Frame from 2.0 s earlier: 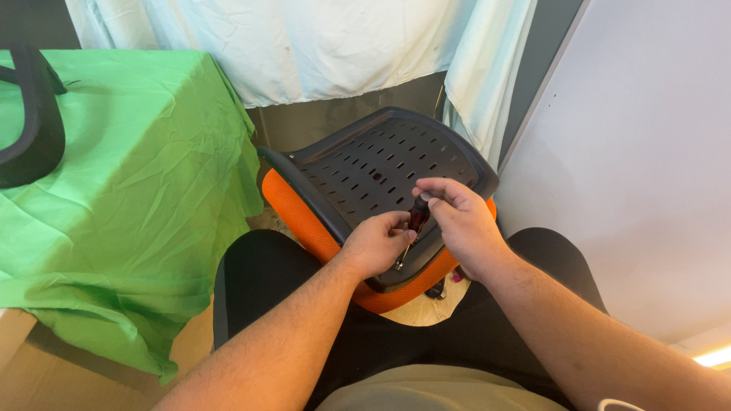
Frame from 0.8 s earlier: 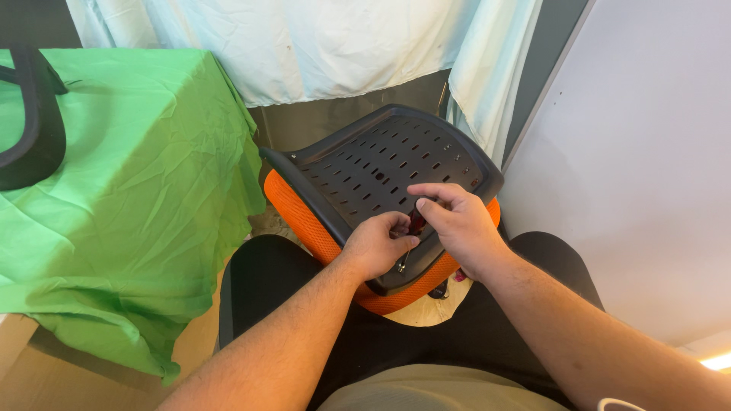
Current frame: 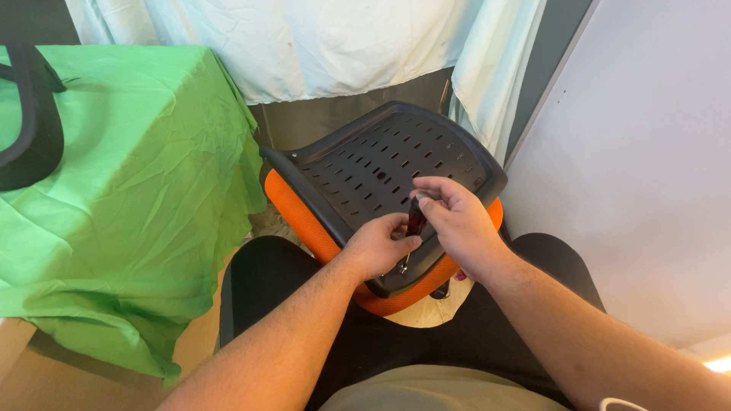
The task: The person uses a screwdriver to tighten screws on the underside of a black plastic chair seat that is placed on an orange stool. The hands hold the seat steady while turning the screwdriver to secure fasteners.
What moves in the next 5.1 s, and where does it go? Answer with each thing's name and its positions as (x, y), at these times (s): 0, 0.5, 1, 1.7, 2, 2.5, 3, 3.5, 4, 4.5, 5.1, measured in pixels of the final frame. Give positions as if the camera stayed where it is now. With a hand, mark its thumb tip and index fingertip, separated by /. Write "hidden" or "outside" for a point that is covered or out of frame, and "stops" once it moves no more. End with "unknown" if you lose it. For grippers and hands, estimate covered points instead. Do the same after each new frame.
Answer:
right hand: (424, 196)/(415, 182) (411, 213)/(410, 191) (423, 220)/(420, 199) (432, 198)/(422, 182) (432, 192)/(419, 180) (426, 199)/(415, 186) (429, 196)/(419, 181) (431, 193)/(417, 184) (436, 193)/(421, 180) (431, 198)/(423, 183) (436, 195)/(425, 178)

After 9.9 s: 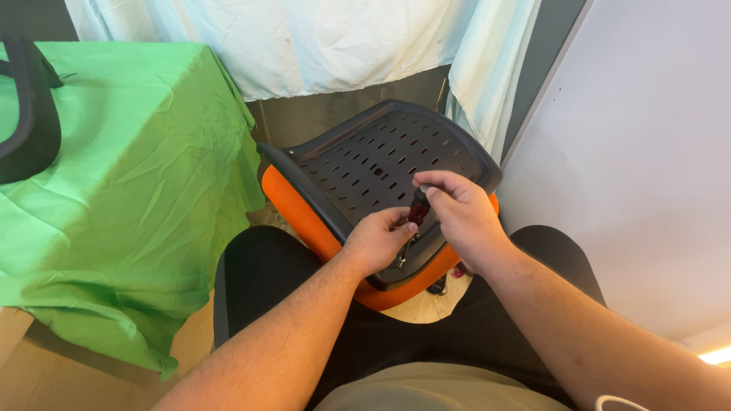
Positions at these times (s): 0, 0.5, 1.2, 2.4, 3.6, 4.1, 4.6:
left hand: (417, 226)/(416, 214) (414, 229)/(411, 217) (414, 226)/(413, 216) (416, 237)/(408, 216) (418, 240)/(407, 228) (416, 236)/(408, 221) (415, 233)/(411, 216)

